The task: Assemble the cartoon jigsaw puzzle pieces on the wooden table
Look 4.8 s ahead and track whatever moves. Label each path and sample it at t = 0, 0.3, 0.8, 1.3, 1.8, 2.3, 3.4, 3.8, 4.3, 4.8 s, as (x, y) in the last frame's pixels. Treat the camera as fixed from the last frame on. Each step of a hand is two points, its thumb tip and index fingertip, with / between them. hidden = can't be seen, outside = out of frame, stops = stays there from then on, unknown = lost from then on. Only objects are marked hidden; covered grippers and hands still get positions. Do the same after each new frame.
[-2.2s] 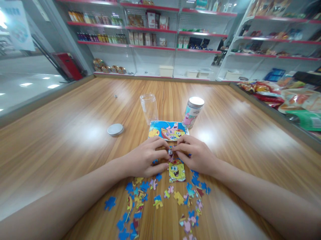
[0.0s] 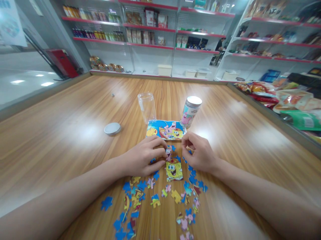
blue puzzle piece with pink edge: hidden hidden (189, 154) (189, 154) (188, 152) hidden (182, 150) (181, 150) (178, 155) (172, 153)
left hand: (164, 163)/(168, 160) (163, 161)/(167, 160) (163, 158)/(169, 155) (161, 155)/(167, 155) (161, 157)/(167, 157) (161, 161)/(168, 160) (162, 161)/(169, 160) (163, 161)/(169, 161) stops
right hand: (186, 149)/(185, 146) (192, 155)/(187, 149) (197, 151)/(191, 148) (200, 146)/(192, 143) (192, 154)/(192, 151) (191, 157)/(185, 157) (183, 154)/(182, 147) (183, 153)/(183, 147) (182, 156)/(182, 153) (178, 153)/(174, 152)

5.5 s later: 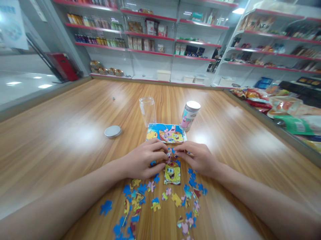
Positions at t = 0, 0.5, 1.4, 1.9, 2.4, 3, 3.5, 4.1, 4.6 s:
left hand: (164, 165)/(169, 163) (164, 165)/(169, 163) (164, 165)/(169, 163) (164, 165)/(169, 163) (163, 166)/(173, 162) (163, 166)/(174, 163) stops
right hand: (178, 154)/(175, 152) (174, 155)/(171, 155) (183, 150)/(175, 151) (181, 155)/(174, 158) (181, 156)/(173, 160) (181, 156)/(175, 160) (183, 155)/(177, 160) stops

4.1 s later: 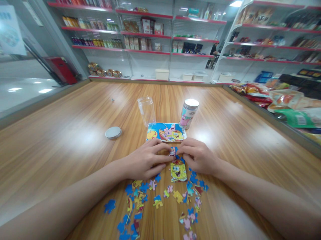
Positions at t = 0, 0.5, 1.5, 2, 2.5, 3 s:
right hand: (184, 153)/(178, 157) (184, 154)/(178, 159) (184, 152)/(176, 156) (184, 152)/(176, 152) (184, 152)/(176, 153) (187, 148)/(179, 150)

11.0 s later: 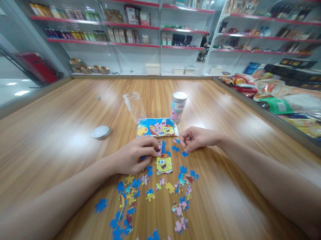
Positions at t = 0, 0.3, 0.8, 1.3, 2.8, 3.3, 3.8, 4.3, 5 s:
blue puzzle piece: (183, 170) (183, 170) (183, 167) hidden (159, 195) (161, 199) (160, 203) (172, 146) (170, 144)
right hand: (185, 154)/(185, 149) (189, 169)/(183, 163) (184, 171)/(184, 163) (178, 183)/(173, 189) (164, 198)/(170, 190) (168, 204)/(167, 194) (167, 207)/(168, 199) (174, 147)/(177, 146) (174, 141)/(172, 142)

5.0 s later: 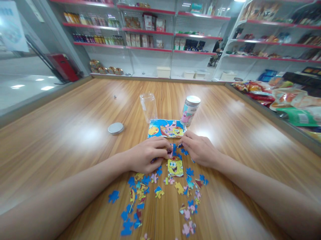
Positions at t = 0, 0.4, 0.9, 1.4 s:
right hand: (184, 143)/(181, 145) (180, 146)/(179, 143) (184, 148)/(176, 148) (188, 147)/(178, 148)

